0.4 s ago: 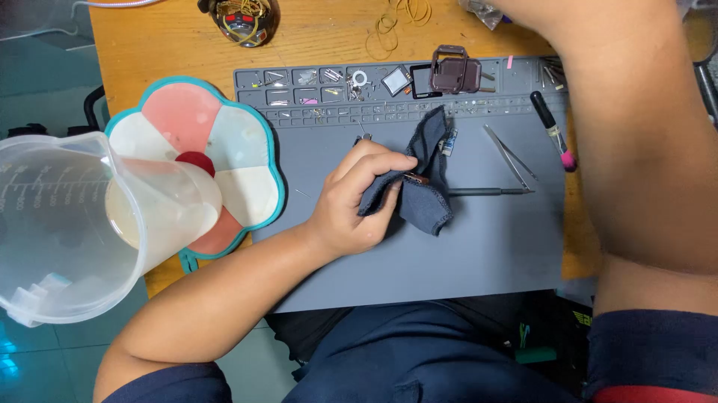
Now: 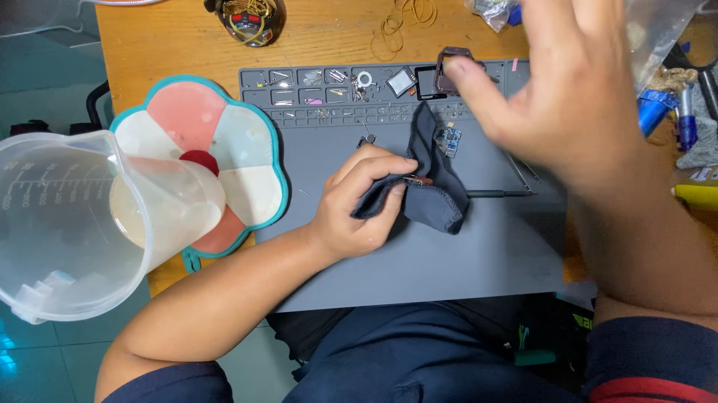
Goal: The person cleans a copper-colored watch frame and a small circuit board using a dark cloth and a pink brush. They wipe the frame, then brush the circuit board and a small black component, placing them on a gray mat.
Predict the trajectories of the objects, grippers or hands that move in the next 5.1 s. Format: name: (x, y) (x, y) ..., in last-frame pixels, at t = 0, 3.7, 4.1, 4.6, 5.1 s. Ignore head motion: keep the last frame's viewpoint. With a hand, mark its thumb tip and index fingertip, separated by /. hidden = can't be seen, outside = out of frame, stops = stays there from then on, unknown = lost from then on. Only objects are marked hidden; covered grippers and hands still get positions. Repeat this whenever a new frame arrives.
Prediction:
dark cloth: (426, 190) (438, 190) (448, 229) (435, 204) (435, 223)
copper watch frame: (418, 180) (420, 189) (419, 219) (418, 177) (423, 180)
left hand: (400, 184)/(409, 166) (399, 195)/(408, 180) (393, 204)/(410, 202) (398, 173)/(405, 165) (407, 171)/(417, 164)

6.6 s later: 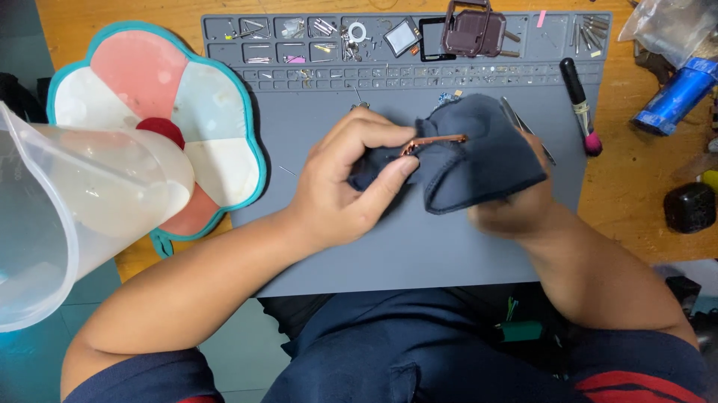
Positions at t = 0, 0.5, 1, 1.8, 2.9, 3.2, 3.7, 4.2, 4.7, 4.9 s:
dark cloth: (477, 157) (453, 162) (441, 163) (446, 158) (434, 175) (463, 157) (451, 179) (446, 186) (486, 184) (442, 159)
copper watch frame: (433, 142) (434, 152) (432, 154) (430, 159) (406, 151) (427, 167) (412, 162) (412, 160) (445, 186) (406, 155)
left hand: (407, 159)/(405, 142) (405, 167)/(425, 154) (410, 173)/(406, 164) (407, 172)/(409, 168) (406, 167)/(411, 157) (411, 172)/(413, 166) (407, 165)/(403, 168) (411, 167)/(412, 169) (423, 190)/(416, 198) (405, 166)/(403, 165)
right hand: (459, 165)/(444, 142) (468, 163)/(476, 182) (463, 167)/(472, 180) (477, 168)/(477, 181) (436, 176)/(428, 162) (451, 180)/(430, 157) (453, 179)/(423, 158) (449, 185)/(422, 159) (470, 190)/(477, 190) (449, 195)/(440, 154)

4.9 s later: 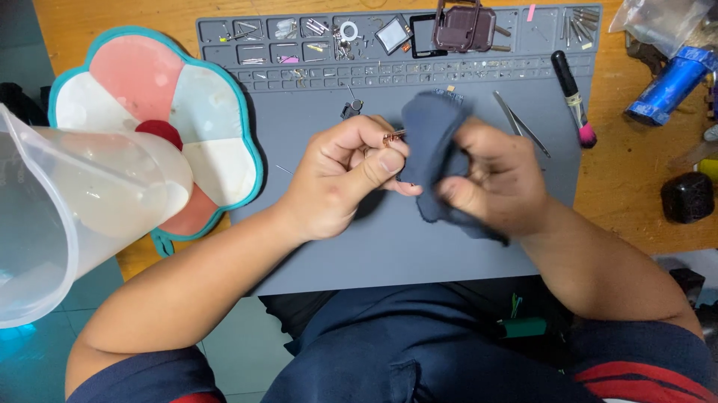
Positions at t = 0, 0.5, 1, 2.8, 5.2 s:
dark cloth: (433, 154) (432, 208) (452, 140) (454, 183) hidden
copper watch frame: (396, 151) (413, 168) (378, 162) (425, 169) (398, 182)
left hand: (395, 162)/(394, 161) (415, 187)/(420, 195) (392, 145)/(410, 135) (412, 173)/(415, 162) unknown
right hand: (441, 190)/(432, 150) (417, 235)/(447, 220) (453, 155)/(451, 172) (467, 178)/(484, 188) unknown

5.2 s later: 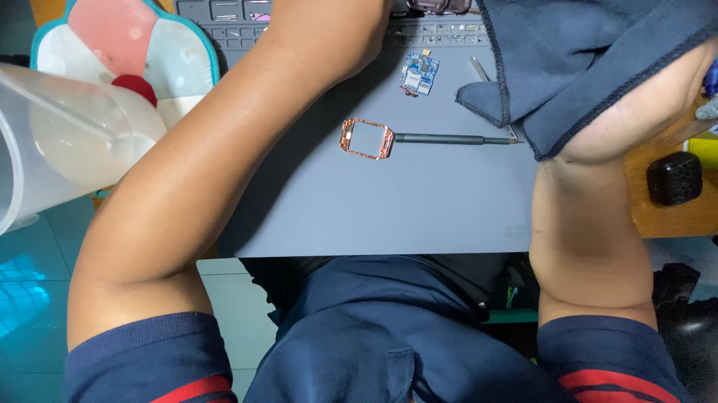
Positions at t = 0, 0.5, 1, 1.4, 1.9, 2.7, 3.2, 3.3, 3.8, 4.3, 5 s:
dark cloth: hidden (572, 66) (554, 55) (475, 73) (411, 97) (392, 118) (400, 133) (394, 138) (392, 135) (397, 130) (379, 146)

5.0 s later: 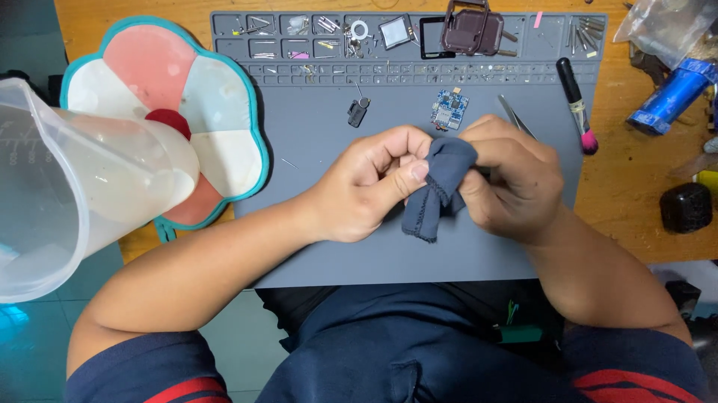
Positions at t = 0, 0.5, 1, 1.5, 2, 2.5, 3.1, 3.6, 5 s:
dark cloth: (440, 182) (447, 187) (437, 165) (437, 171) (444, 153) (441, 153) (441, 152) (440, 145) (439, 134)
left hand: (433, 167)/(442, 174) (436, 174)/(430, 180) (427, 162)/(418, 152) (428, 162)/(427, 154) (419, 147)/(426, 123) (425, 157)/(429, 127) (419, 149)/(428, 120) (420, 147)/(427, 139) (415, 144)/(432, 142)
right hand: (451, 157)/(453, 170) (445, 158)/(458, 171) (471, 184)/(464, 136) (446, 168)/(452, 156) (465, 137)/(480, 110) (455, 158)/(465, 152) (463, 156)/(458, 135) (451, 146)/(461, 134) (442, 163)/(438, 161)

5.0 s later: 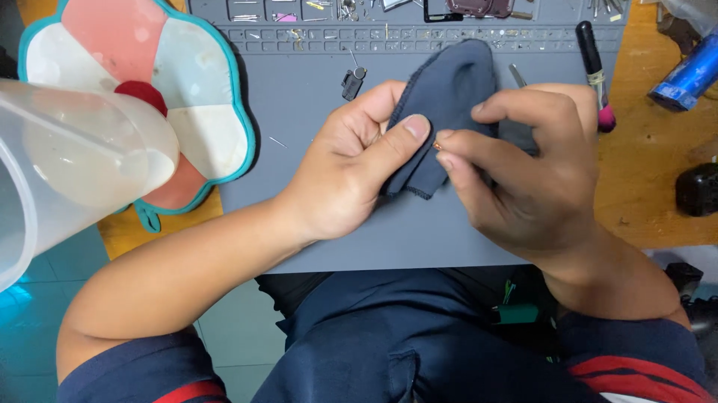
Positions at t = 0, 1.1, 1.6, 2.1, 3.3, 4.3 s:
dark cloth: (444, 110) (260, 180) (219, 175) stops
copper watch frame: (400, 156) (400, 156) (416, 150) (387, 136) stops
left hand: (419, 122)/(438, 119) (220, 228)/(185, 182) (381, 153)/(413, 119) (380, 158)/(384, 105) (378, 136)/(373, 152) (380, 140)/(377, 149)
right hand: (449, 144)/(443, 141) (463, 117)/(451, 118) (433, 169)/(415, 173) (432, 128)/(424, 131) (406, 116)/(399, 119) (404, 118)/(397, 121)

